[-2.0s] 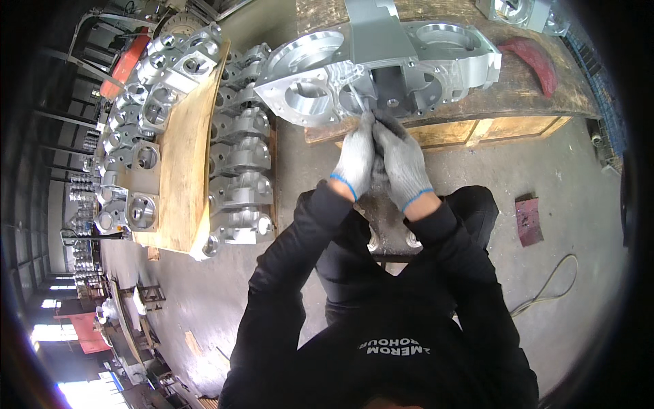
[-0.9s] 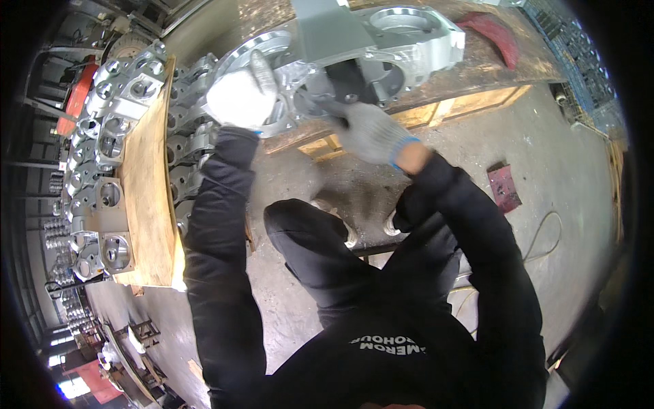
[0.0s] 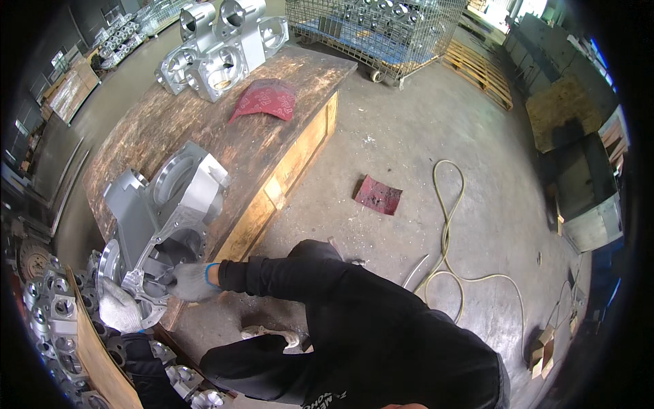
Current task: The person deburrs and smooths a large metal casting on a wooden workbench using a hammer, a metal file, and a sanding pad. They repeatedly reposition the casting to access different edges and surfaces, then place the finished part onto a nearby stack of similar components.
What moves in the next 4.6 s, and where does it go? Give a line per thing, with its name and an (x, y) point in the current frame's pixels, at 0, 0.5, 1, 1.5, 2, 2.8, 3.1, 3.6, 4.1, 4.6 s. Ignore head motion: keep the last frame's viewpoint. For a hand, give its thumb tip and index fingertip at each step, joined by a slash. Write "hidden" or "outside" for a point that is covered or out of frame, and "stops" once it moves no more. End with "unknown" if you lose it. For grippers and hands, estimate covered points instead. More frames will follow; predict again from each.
large silver metal casting: (163, 233) (159, 241) (155, 242) (154, 243) (160, 238) stops
metal file with dark handle: (158, 278) (162, 287) (166, 298) (146, 283) (151, 277) (172, 281) (178, 286) (166, 284) (166, 278) (176, 281)
left hand: (107, 279)/(106, 284) (106, 286)/(112, 297) (94, 280)/(98, 291) (99, 281)/(98, 288) (103, 274)/(110, 292) (149, 321)/(143, 309) (175, 288)/(193, 283) (198, 293)/(189, 291) (165, 282)/(188, 288) (173, 285)/(201, 284)
right hand: (191, 292)/(195, 286) (173, 290)/(176, 296) (174, 303)/(169, 312) (164, 301)/(164, 312) (173, 305)/(170, 301) (179, 286)/(175, 284) (182, 288)/(179, 285) (171, 286)/(167, 283) (178, 282)/(174, 284) (193, 285)/(190, 280)

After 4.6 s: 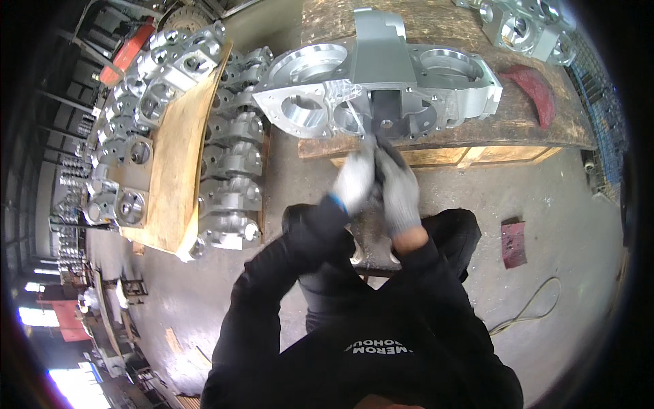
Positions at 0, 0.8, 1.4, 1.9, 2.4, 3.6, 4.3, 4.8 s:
large silver metal casting: (378, 82) (378, 82) (378, 82) (383, 88) (356, 81) (377, 83) (383, 88) (381, 87)
metal file with dark handle: (364, 133) (368, 142) (374, 142) (363, 130) (346, 103) (387, 174) (376, 152) (372, 183)
left hand: (361, 133)/(378, 156) (372, 135)/(380, 151) (364, 138)/(382, 152) (309, 61)/(301, 86) (279, 56)/(275, 64) (304, 70)/(303, 69) (321, 94)/(319, 89) (324, 95)/(325, 87)
right hand: (381, 152)/(376, 145) (390, 153)/(383, 144) (381, 157)/(383, 142) (371, 151)/(369, 138) (348, 157)/(345, 148) (395, 203)/(394, 181) (380, 187)/(381, 159) (378, 214)/(379, 188)

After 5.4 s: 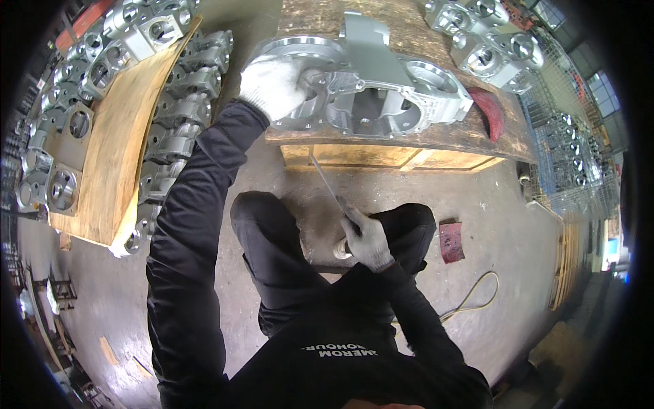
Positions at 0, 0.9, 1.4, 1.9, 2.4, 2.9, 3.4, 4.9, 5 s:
large silver metal casting: (363, 84) (363, 84) (359, 86) (360, 83) (360, 86) (358, 84) (356, 82) (303, 61) (303, 60)
metal file with dark handle: (333, 194) (375, 160) (335, 167) (308, 108) (357, 144) (356, 82) (362, 66) (408, 282) (407, 282)
left hand: (317, 82)/(319, 65) (315, 80)/(310, 74) (316, 107)/(306, 100) (316, 106)/(310, 99) (315, 107)/(307, 102) (316, 108)/(309, 102) (322, 110)/(308, 103) (185, 72)/(177, 63) (185, 69)/(178, 61)
right hand: (346, 221)/(344, 198) (409, 193)/(404, 168) (409, 193)/(401, 169) (414, 184)/(406, 160) (391, 163)/(387, 147) (391, 105)/(387, 97) (392, 86)/(386, 77) (380, 288)/(383, 292) (379, 288)/(383, 292)

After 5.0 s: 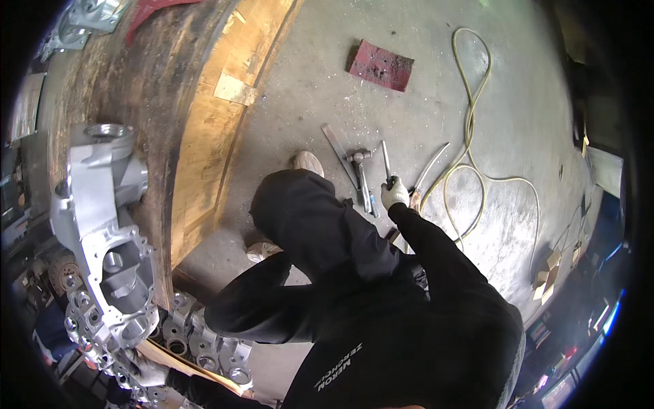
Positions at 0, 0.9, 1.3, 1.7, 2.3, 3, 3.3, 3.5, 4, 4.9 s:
large silver metal casting: (105, 233) (109, 243) (101, 287) (106, 300) (105, 294) (107, 268) (107, 252) (109, 244) (112, 239) (108, 250)
metal file with dark handle: (387, 169) (387, 201) stops
small blue deburring tool: (374, 206) (391, 146) (66, 271) (76, 252) (90, 284) (70, 275) (76, 101) (81, 105) (81, 101) (106, 131)
left hand: (125, 352)/(119, 351) (121, 320)/(112, 319) (136, 315)/(132, 320) (136, 314)/(137, 321) (138, 311)/(133, 319) (137, 313)/(133, 315) (137, 318)/(134, 316) (139, 319)/(132, 317) (142, 319)/(132, 317) (138, 315)/(135, 315)
right hand: (382, 184)/(390, 178) (379, 142)/(384, 136) (77, 236)/(65, 218) (80, 231)/(74, 216) (100, 253)/(92, 236) (93, 226)/(79, 214) (97, 85)/(88, 79) (104, 87)/(96, 84) (107, 86)/(93, 89) (144, 96)/(124, 93)

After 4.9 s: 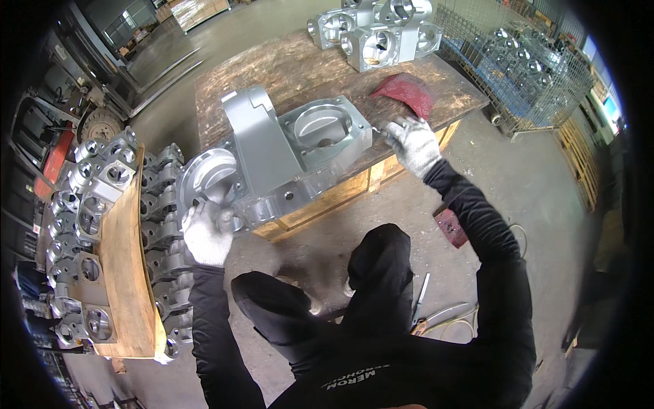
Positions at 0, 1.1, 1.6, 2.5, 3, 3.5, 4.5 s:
large silver metal casting: (274, 162) (263, 154) (261, 156) (254, 159) stops
small blue deburring tool: (386, 133) (367, 102) (371, 98) (353, 117) (329, 141) (325, 142) (289, 168)
left hand: (227, 211)/(219, 210) (240, 190)/(227, 186) (238, 189)/(229, 185) (245, 184)/(235, 190) (245, 182)/(234, 189) (244, 183)/(233, 185) (245, 181)/(236, 181)
right hand: (388, 137)/(383, 125) (361, 97)/(370, 103) (366, 101)/(374, 101) (348, 123)/(358, 119) (324, 147)/(334, 142) (314, 142)/(326, 137) (288, 165)/(297, 161)

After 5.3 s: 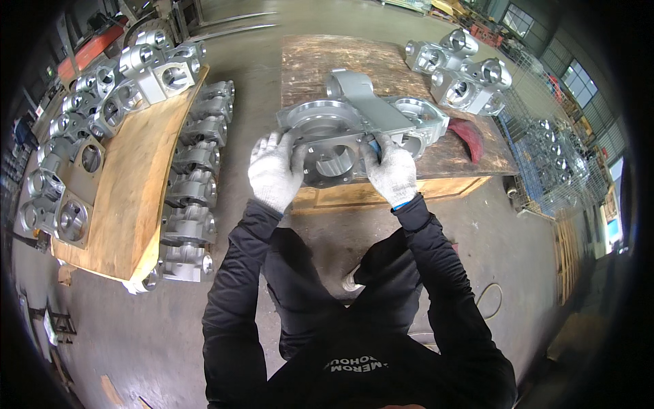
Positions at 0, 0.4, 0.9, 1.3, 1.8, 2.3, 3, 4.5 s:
large silver metal casting: (360, 128) (354, 133) (351, 133) (349, 136) (347, 138) (350, 140) (359, 131) (353, 141)
small blue deburring tool: (373, 145) (309, 103) (292, 110) hidden hidden hidden (366, 169) (353, 193)
left hand: (304, 148)/(297, 131) (348, 155)/(336, 135) (354, 156)/(343, 132) (356, 152)/(349, 129) (357, 155)/(362, 133) (355, 150)/(357, 137) (299, 117)/(277, 116) (290, 148)/(267, 120)
right hand: (366, 146)/(373, 135) (311, 113)/(304, 98) (300, 114)/(292, 108) (296, 110)/(292, 105) (309, 120)/(307, 115) (327, 140)/(328, 134) (359, 175)/(366, 166) (348, 193)/(347, 195)

